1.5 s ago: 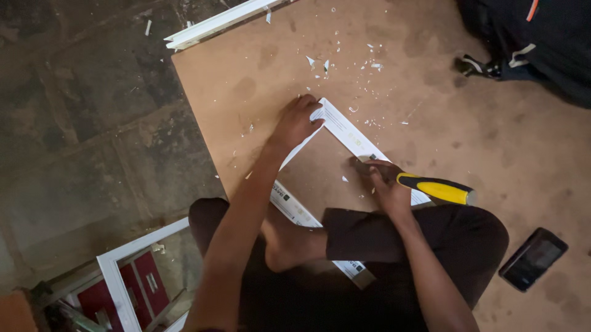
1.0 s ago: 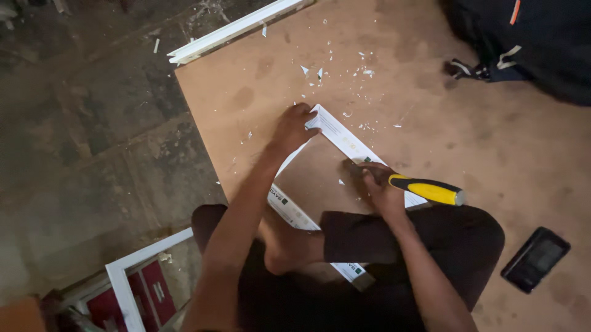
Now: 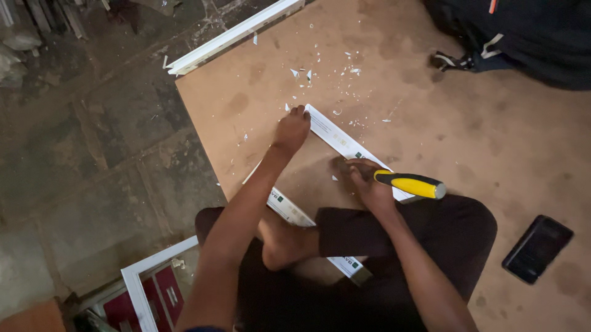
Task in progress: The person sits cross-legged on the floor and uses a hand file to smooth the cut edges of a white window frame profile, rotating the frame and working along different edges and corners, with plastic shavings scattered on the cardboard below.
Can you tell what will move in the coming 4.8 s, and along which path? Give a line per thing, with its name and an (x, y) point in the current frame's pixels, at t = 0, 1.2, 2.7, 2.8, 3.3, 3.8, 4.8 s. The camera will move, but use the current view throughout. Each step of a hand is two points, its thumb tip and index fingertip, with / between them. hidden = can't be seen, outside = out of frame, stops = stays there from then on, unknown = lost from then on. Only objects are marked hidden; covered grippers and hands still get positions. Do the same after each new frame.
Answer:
left hand: (305, 120)/(305, 113) (305, 124)/(301, 120) (301, 110)/(303, 103) (302, 116)/(304, 106) (306, 118)/(304, 107) (306, 107)/(308, 101) (305, 118)/(303, 112)

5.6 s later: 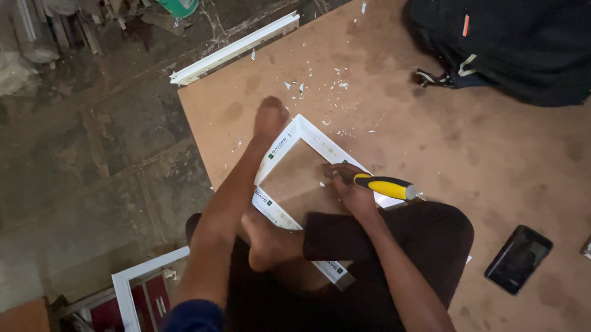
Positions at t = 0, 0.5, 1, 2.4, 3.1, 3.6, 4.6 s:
yellow and black handled chisel: (367, 181) (350, 174) (340, 178) (309, 177) stops
white window frame with printed film: (343, 159) (344, 165) (350, 162) (356, 171) stops
left hand: (283, 106)/(283, 105) (300, 123)/(300, 120) (303, 124)/(304, 122) stops
right hand: (334, 175)/(333, 169) (332, 194)/(327, 184) (347, 184)/(361, 184) (321, 130)/(313, 121) (325, 129)/(318, 124) (320, 128)/(313, 120) (318, 123)/(311, 120)

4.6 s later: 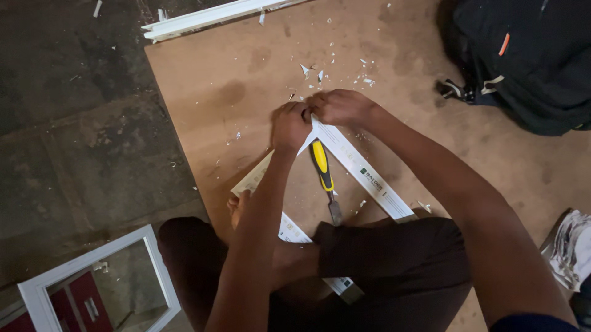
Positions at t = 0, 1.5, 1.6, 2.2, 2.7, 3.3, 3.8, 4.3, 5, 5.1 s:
yellow and black handled chisel: (326, 181) (326, 181) (326, 181) (326, 181) (326, 181) (324, 180) (372, 169) (338, 202) (327, 199) (327, 189)
white window frame with printed film: (364, 172) (361, 171) (361, 171) (360, 171) (360, 173) (370, 173) (378, 181) (360, 141) (352, 148) (356, 148)
left hand: (307, 109)/(306, 109) (304, 109)/(304, 110) (304, 109)/(303, 111) (302, 109)/(303, 110) (304, 108)/(304, 108) (308, 123)/(305, 109) (303, 145)/(293, 116) (297, 137)/(283, 106) (293, 141)/(286, 121) (291, 141)/(280, 116)
right hand: (327, 113)/(319, 108) (322, 121)/(316, 114) (322, 123)/(317, 117) (320, 123)/(316, 110) (323, 138)/(326, 132) (328, 191)/(311, 173) (379, 175)/(385, 164) (328, 216)/(334, 201) (317, 210)/(326, 190) (319, 201)/(329, 183)

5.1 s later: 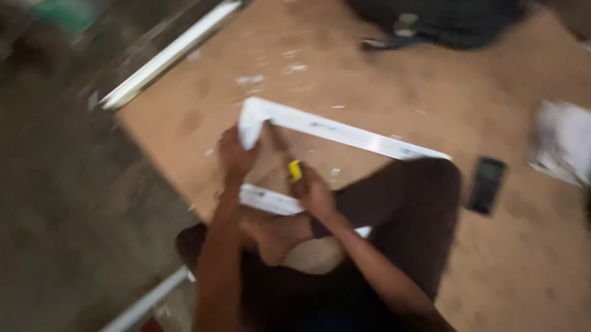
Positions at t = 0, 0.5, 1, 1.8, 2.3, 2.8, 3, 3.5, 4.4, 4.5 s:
yellow and black handled chisel: (293, 166) (287, 164) (290, 163) (296, 157) (288, 161) (288, 162) (288, 163) (285, 160) (284, 158) (281, 153)
right hand: (297, 180)/(301, 162) (292, 178)/(294, 159) (294, 176)/(297, 160) (304, 166)/(299, 171) (293, 171)/(294, 155) (295, 173)/(294, 157) (294, 174)/(294, 158) (293, 173)/(291, 156) (287, 166)/(286, 151) (288, 167)/(287, 151)

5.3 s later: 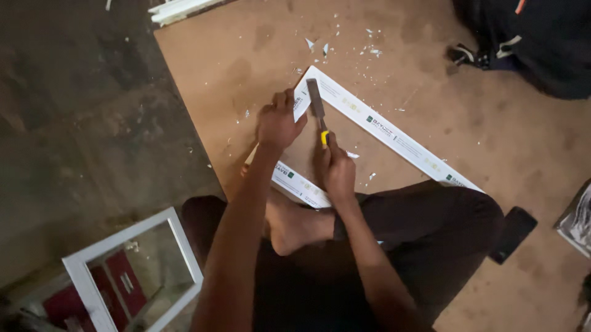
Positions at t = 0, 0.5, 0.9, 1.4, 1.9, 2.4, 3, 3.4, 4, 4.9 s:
yellow and black handled chisel: (325, 136) (321, 138) (320, 132) (326, 144) (324, 134) (322, 127) (323, 131) (325, 131) (347, 133) (341, 116)
right hand: (329, 152)/(332, 135) (324, 150)/(328, 133) (321, 146)/(327, 130) (328, 157)/(334, 140) (327, 148)/(331, 131) (325, 145)/(331, 128) (324, 140)/(330, 123) (325, 142)/(332, 124) (349, 147)/(353, 131) (345, 131)/(348, 113)

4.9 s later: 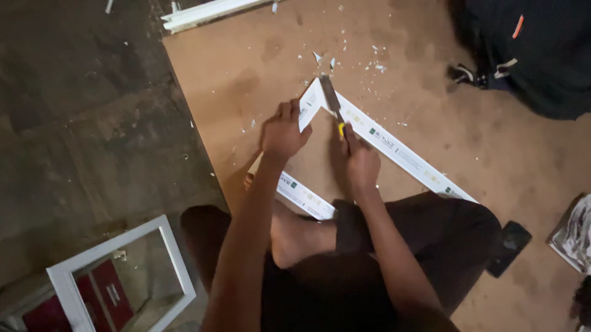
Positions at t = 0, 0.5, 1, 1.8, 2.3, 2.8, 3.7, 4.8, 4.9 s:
yellow and black handled chisel: (342, 127) (342, 161) (340, 157) (348, 153) (348, 151) (347, 148) (346, 139) (344, 150) (344, 156)
right hand: (345, 142)/(349, 125) (347, 175)/(352, 158) (344, 172)/(347, 155) (353, 167)/(356, 151) (351, 162)/(354, 147) (351, 162)/(355, 145) (350, 155)/(353, 139) (349, 162)/(354, 148) (348, 171)/(354, 156)

